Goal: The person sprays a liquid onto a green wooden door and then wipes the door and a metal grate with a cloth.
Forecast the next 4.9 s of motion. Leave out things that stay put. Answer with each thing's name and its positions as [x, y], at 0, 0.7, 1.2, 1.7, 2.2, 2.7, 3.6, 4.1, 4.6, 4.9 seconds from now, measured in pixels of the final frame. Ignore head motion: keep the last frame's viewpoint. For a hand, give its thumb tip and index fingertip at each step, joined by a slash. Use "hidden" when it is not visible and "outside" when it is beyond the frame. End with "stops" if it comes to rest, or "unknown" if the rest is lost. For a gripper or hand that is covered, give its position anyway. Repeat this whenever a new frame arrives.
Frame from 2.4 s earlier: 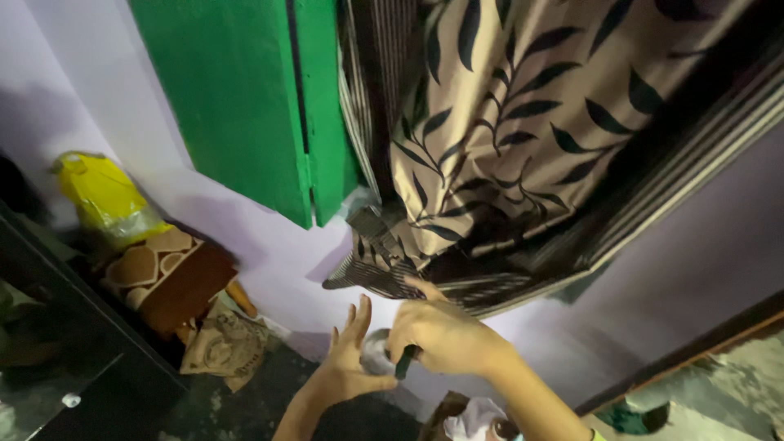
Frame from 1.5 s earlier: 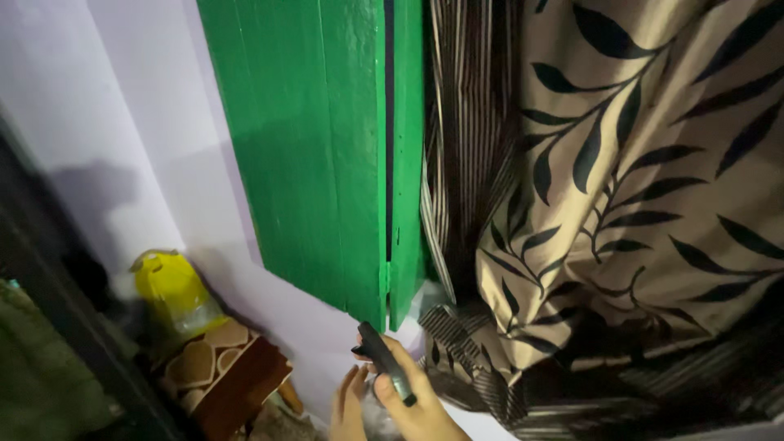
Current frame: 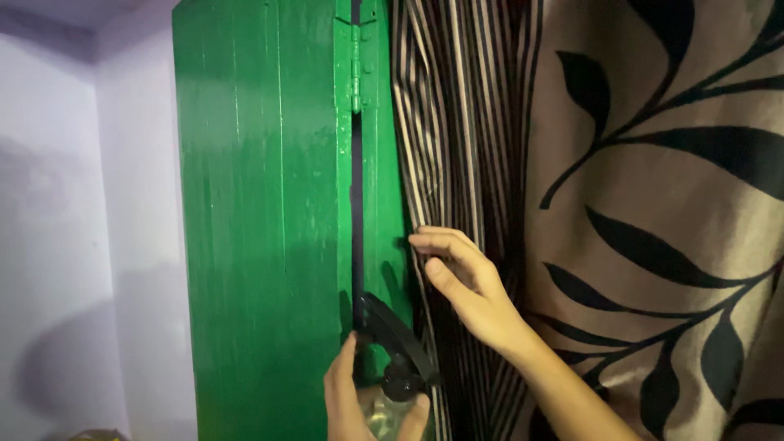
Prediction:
clear spray bottle with black trigger: [394, 394] [437, 351] [448, 358] [449, 354] [447, 385] outside outside outside outside outside
leaf-patterned curtain with striped borders: [600, 208] [600, 208] [594, 185] outside stops
left hand: [418, 390]/[342, 328] [464, 361]/[386, 285] [411, 350]/[380, 290] [382, 322]/[367, 262] [382, 319]/[365, 268] [395, 376]/[376, 322] outside/[426, 436] [277, 333]/[267, 300] [230, 431]/[260, 405] outside/[237, 439]
right hand: [428, 266]/[413, 243] [451, 349]/[410, 286] [433, 304]/[415, 236] [440, 298]/[412, 278] [433, 335]/[413, 315] outside/[425, 430] outside outside outside outside

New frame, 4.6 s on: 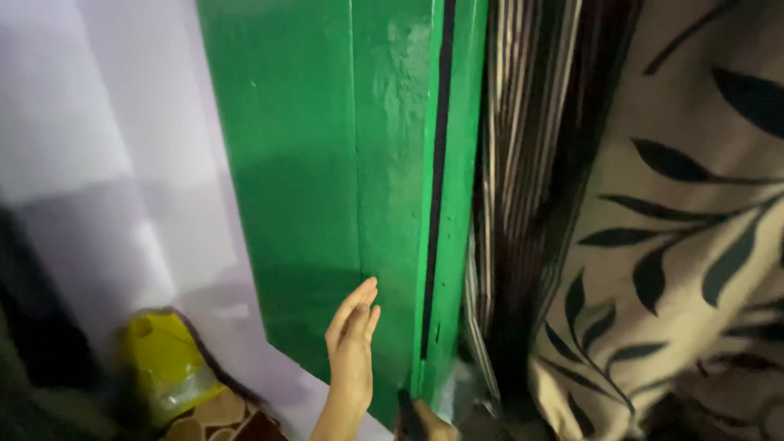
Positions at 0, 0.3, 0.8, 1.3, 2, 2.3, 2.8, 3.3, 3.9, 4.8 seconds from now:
clear spray bottle with black trigger: [412, 420] outside outside outside outside outside outside outside outside hidden
left hand: [359, 304]/[369, 285] [344, 327]/[357, 307] [355, 378]/[370, 354] outside/[410, 422] outside outside outside outside outside outside
right hand: [410, 406]/[400, 398] outside/[371, 413] outside outside [421, 430]/[423, 419] [438, 429]/[439, 414] outside outside outside outside

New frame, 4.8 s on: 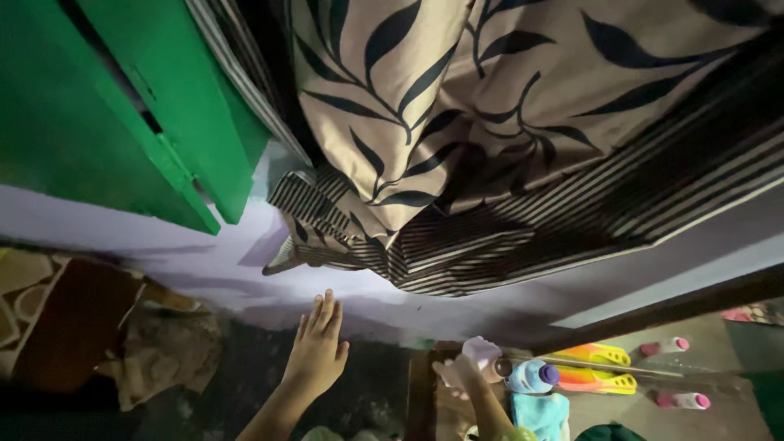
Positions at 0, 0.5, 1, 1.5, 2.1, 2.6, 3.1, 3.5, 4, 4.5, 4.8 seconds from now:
pale pink cloth: [475, 359] [180, 361] outside outside outside outside outside outside hidden hidden hidden
leaf-patterned curtain with striped borders: [478, 135] [478, 135] outside outside outside outside hidden hidden hidden hidden hidden
left hand: [345, 345]/[338, 300] [300, 315]/[307, 279] [61, 209]/[43, 166] outside unknown
right hand: [431, 361]/[442, 375] [282, 349]/[293, 309] outside outside unknown

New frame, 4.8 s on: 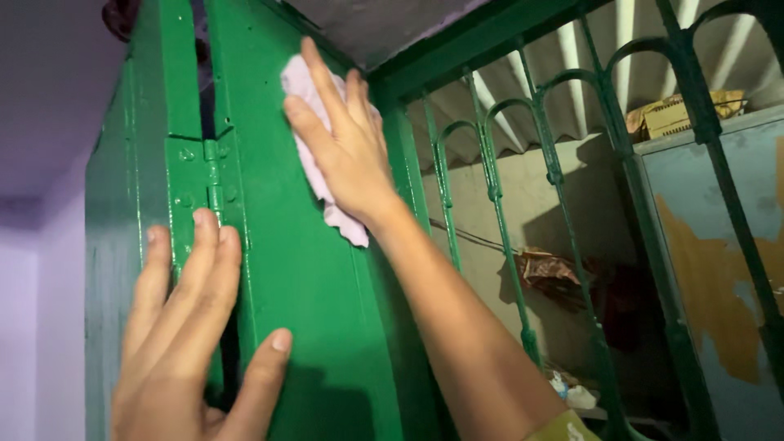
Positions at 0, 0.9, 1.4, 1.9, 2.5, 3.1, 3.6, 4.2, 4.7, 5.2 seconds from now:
pale pink cloth: [323, 147] [327, 371] [301, 205] [331, 174] [275, 257] [245, 238] [298, 404] [337, 208] [364, 318] outside
left hand: [281, 334]/[227, 232] [245, 323]/[227, 239] [255, 322]/[224, 239] [269, 317]/[217, 221] [197, 326]/[171, 235] [70, 349]/[82, 240] [197, 344]/[129, 228] [260, 332]/[192, 228] [238, 346]/[174, 240] [253, 357]/[206, 265]
right hand: [290, 106]/[309, 42] [310, 385]/[349, 315] [270, 151]/[311, 91] [317, 130]/[344, 89] [235, 223]/[298, 149] [197, 233]/[229, 131] [259, 434]/[283, 363] [328, 163]/[354, 125] [362, 277]/[383, 235] outside

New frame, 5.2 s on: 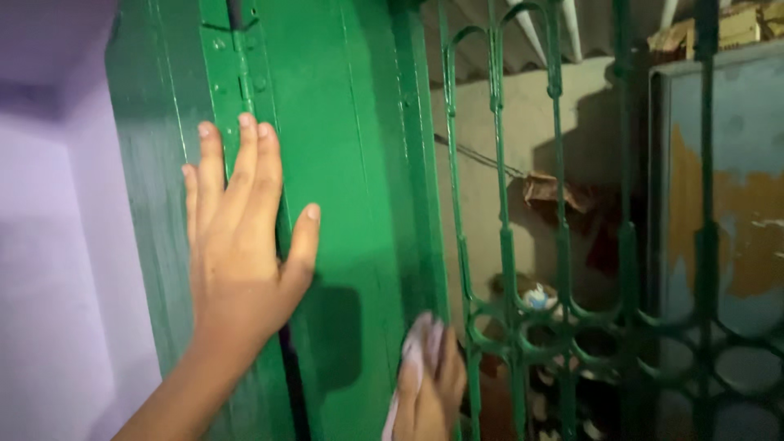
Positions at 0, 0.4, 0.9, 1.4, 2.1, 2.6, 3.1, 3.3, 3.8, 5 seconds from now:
pale pink cloth: [414, 367] [354, 409] [366, 406] outside [349, 349] [438, 428] outside [365, 427] outside outside
left hand: [309, 213]/[266, 132] [300, 352]/[281, 288] [268, 418]/[240, 342] [285, 402]/[251, 336] [297, 407]/[248, 331] [295, 397]/[280, 339] [279, 389]/[267, 330] [281, 396]/[263, 332] [309, 383]/[288, 318] [286, 397]/[270, 333]
right hand: [409, 361]/[422, 327] [347, 377]/[374, 315] [345, 433]/[377, 359] outside/[423, 409] [331, 364]/[360, 293] [432, 418]/[456, 365] outside/[417, 440] [366, 368]/[404, 316] [359, 385]/[397, 349] [344, 388]/[359, 379]

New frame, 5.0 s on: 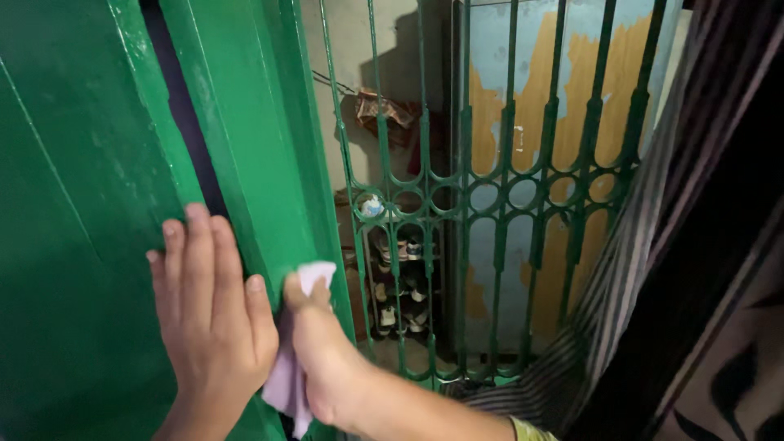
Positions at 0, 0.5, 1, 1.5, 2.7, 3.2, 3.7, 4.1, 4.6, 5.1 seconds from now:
pale pink cloth: [294, 349] [323, 206] [328, 417] [306, 295] [233, 340] outside outside [209, 422] [100, 327] [130, 421]
left hand: [257, 277]/[223, 221] [257, 283]/[244, 228] [236, 279]/[221, 223] [216, 304]/[198, 255] [60, 365]/[85, 303] outside outside [229, 422]/[156, 397] [108, 325]/[56, 275] [131, 424]/[85, 395]
right hand: [301, 262]/[292, 262] [324, 194]/[325, 152] [329, 383]/[331, 340] [290, 336]/[292, 285] [201, 387]/[173, 341] outside outside/[275, 436] [268, 440]/[273, 375] [278, 432]/[286, 372] [254, 429]/[272, 369]

